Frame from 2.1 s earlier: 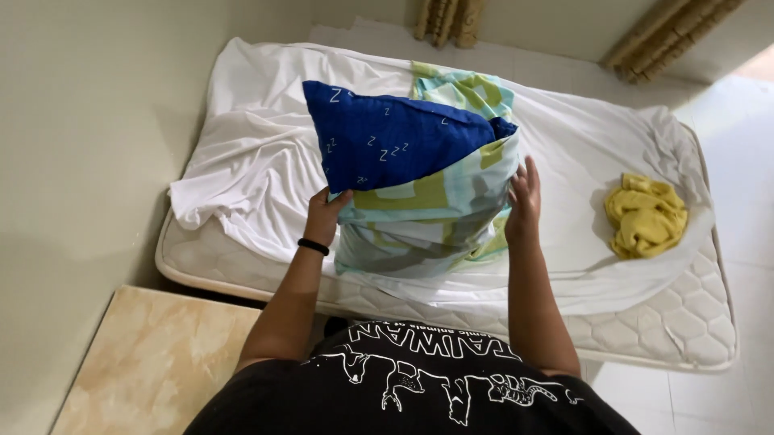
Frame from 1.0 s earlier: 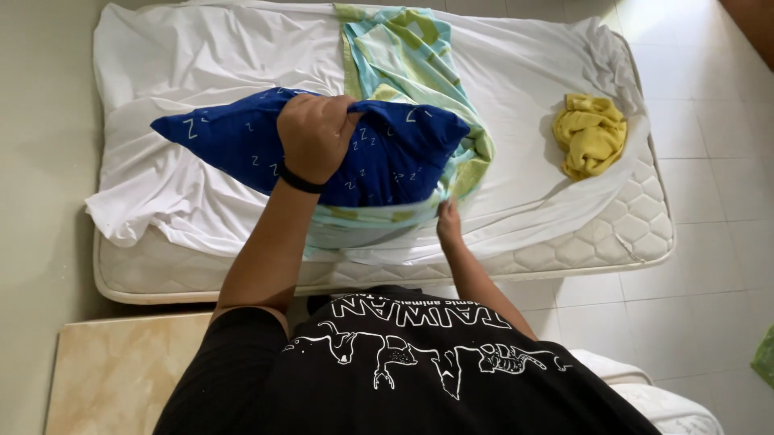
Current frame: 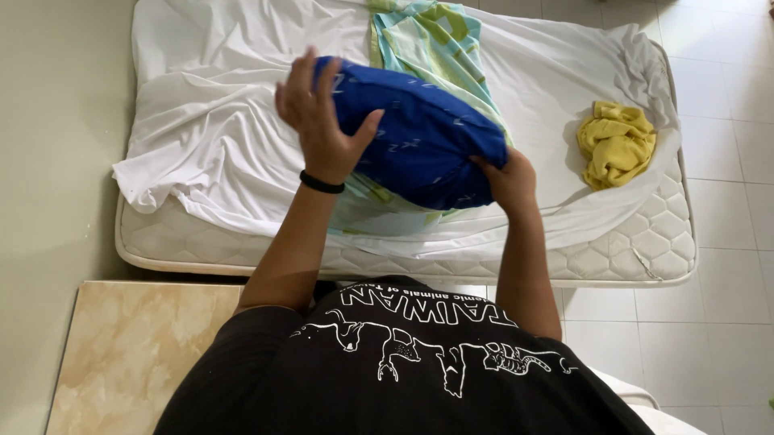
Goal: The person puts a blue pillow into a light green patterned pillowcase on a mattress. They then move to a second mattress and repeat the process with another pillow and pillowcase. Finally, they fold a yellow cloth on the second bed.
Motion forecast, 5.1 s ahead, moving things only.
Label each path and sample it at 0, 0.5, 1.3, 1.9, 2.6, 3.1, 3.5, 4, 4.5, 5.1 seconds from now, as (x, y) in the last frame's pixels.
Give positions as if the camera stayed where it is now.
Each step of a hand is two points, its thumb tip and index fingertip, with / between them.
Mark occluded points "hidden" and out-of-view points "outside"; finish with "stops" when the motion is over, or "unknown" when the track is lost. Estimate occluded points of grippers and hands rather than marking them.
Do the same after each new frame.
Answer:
blue pillow with Z pattern: (411, 139) (478, 141) (525, 160) (464, 150) (458, 197) (458, 193) (450, 197) (464, 216) (457, 216) (458, 224)
light green patterned pillowcase: (381, 215) (392, 198) (400, 197) (315, 179) (367, 186) (374, 191) (354, 193) (375, 213) (368, 217) (368, 221)
left hand: (381, 106)/(340, 61) (431, 152)/(415, 104) (436, 156)/(432, 124) (370, 122)/(360, 109) (386, 176)/(380, 163) (362, 170)/(360, 156) (394, 179)/(386, 170) (363, 212)/(346, 179) (350, 210)/(332, 189) (321, 215)/(305, 206)
right hand: (478, 161)/(485, 158) (452, 182)/(531, 95) (556, 147)/(580, 151) (564, 131)/(571, 130) (440, 190)/(444, 172) (474, 183)/(477, 174) (405, 209)/(421, 155) (427, 222)/(437, 184) (440, 223)/(433, 196) (466, 226)/(444, 202)

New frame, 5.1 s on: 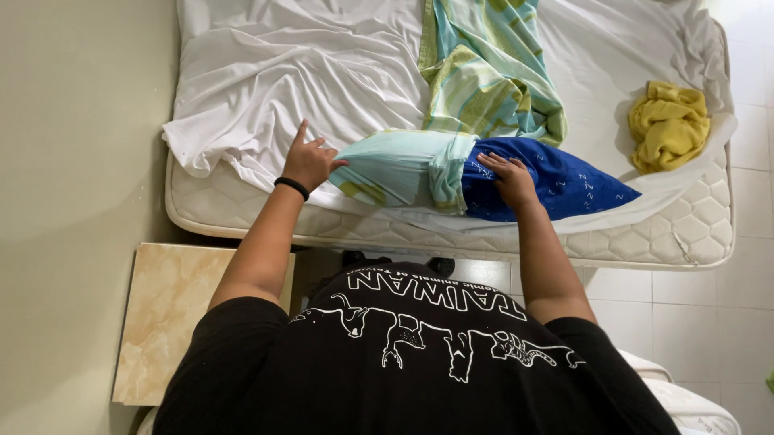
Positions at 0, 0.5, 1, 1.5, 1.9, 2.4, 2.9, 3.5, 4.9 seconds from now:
blue pillow with Z pattern: (490, 179) (494, 176) (484, 176) (502, 172) (411, 203) (331, 235) (290, 217) (236, 77) (280, 137)
light green patterned pillowcase: (402, 169) (403, 167) (381, 170) (399, 135) (366, 94) (376, 116) (371, 144) (377, 59) (408, 138)
left hand: (349, 163)/(331, 153) (397, 165)/(387, 123) (430, 176)/(425, 147) (392, 172)/(356, 134) (286, 130)/(254, 123) (314, 141)/(282, 120) (323, 149)/(306, 101) (269, 91)/(264, 82) (268, 122)/(268, 110)
right hand: (498, 182)/(478, 155) (459, 183)/(458, 149) (447, 192)/(452, 146) (473, 127)/(472, 128) (487, 113)/(482, 124) (466, 145)/(473, 146) (368, 99)/(403, 67) (465, 50)/(482, 33) (415, 127)/(402, 96)

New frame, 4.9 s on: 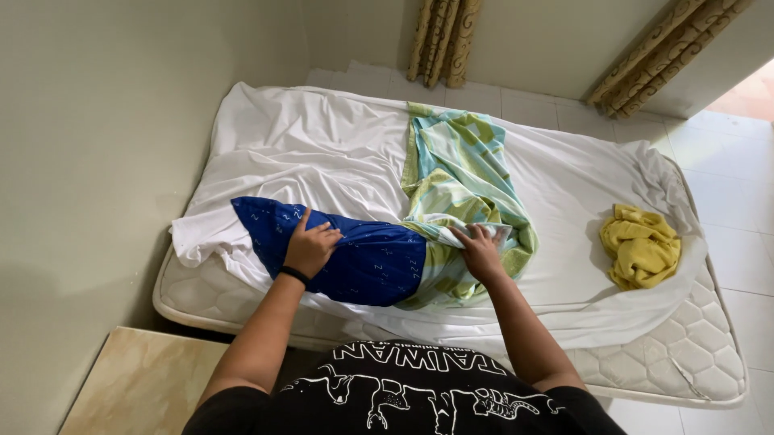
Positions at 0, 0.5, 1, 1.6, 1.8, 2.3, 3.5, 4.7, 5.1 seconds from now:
blue pillow with Z pattern: (345, 256) (328, 266) (311, 257) (304, 246) (322, 244) (309, 255) (370, 215) stops
light green patterned pillowcase: (453, 260) (435, 269) (426, 263) (428, 262) (451, 260) (472, 320) (551, 373) outside outside
left hand: (338, 244)/(340, 234) (402, 277)/(386, 236) (377, 254)/(377, 240) (333, 230)/(328, 222) (321, 221)/(315, 217) (340, 240)/(335, 229) (495, 327)/(510, 322) outside outside
right hand: (458, 251)/(448, 226) (422, 273)/(437, 237) (457, 250)/(451, 237) (508, 251)/(509, 244) (537, 256)/(537, 254) (502, 279)/(500, 277) (631, 423)/(641, 408) outside outside

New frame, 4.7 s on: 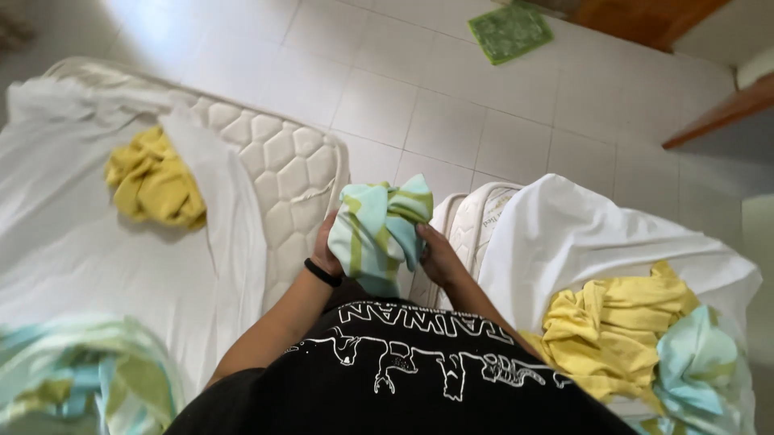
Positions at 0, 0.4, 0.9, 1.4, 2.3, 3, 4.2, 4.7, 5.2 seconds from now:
light green patterned pillowcase: (381, 232) (428, 126) (605, 186) (702, 338) outside stops
green and turquoise patterned sheet: (85, 381) (85, 381) (85, 381) (85, 381) (85, 381) (85, 381) outside outside outside
left hand: (342, 202)/(364, 199) (425, 93)/(444, 103) (622, 127)/(626, 147) (716, 284)/(696, 297) outside outside outside outside outside
right hand: (416, 227)/(407, 221) (442, 166)/(450, 126) (603, 214)/(608, 225) (711, 353)/(699, 368) outside outside outside outside outside

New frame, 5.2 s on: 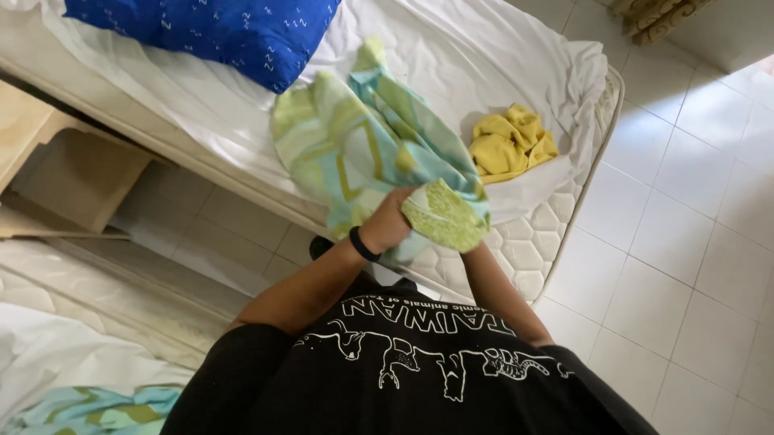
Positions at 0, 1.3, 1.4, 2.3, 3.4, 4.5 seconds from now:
green and turquoise patterned sheet: (381, 157) (200, 421) outside outside outside outside
left hand: (428, 217)/(437, 196) (180, 395)/(102, 420) outside outside (453, 319)/(428, 290) (514, 266)/(488, 243)
right hand: (425, 237)/(458, 181) (249, 365)/(208, 324) (208, 411)/(174, 386) outside (486, 292)/(497, 247) (560, 248)/(566, 200)

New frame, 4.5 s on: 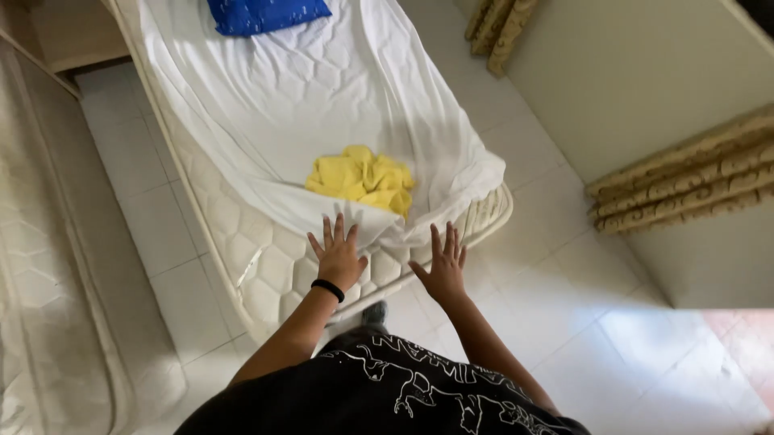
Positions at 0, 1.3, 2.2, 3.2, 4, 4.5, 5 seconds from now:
crumpled yellow towel: (362, 181) (365, 213) (250, 411) outside outside outside outside
left hand: (364, 263)/(355, 232) (387, 246)/(349, 206) (269, 434)/outside outside outside outside outside
right hand: (408, 268)/(433, 229) (383, 207)/(380, 182) outside/(240, 433) outside outside outside outside

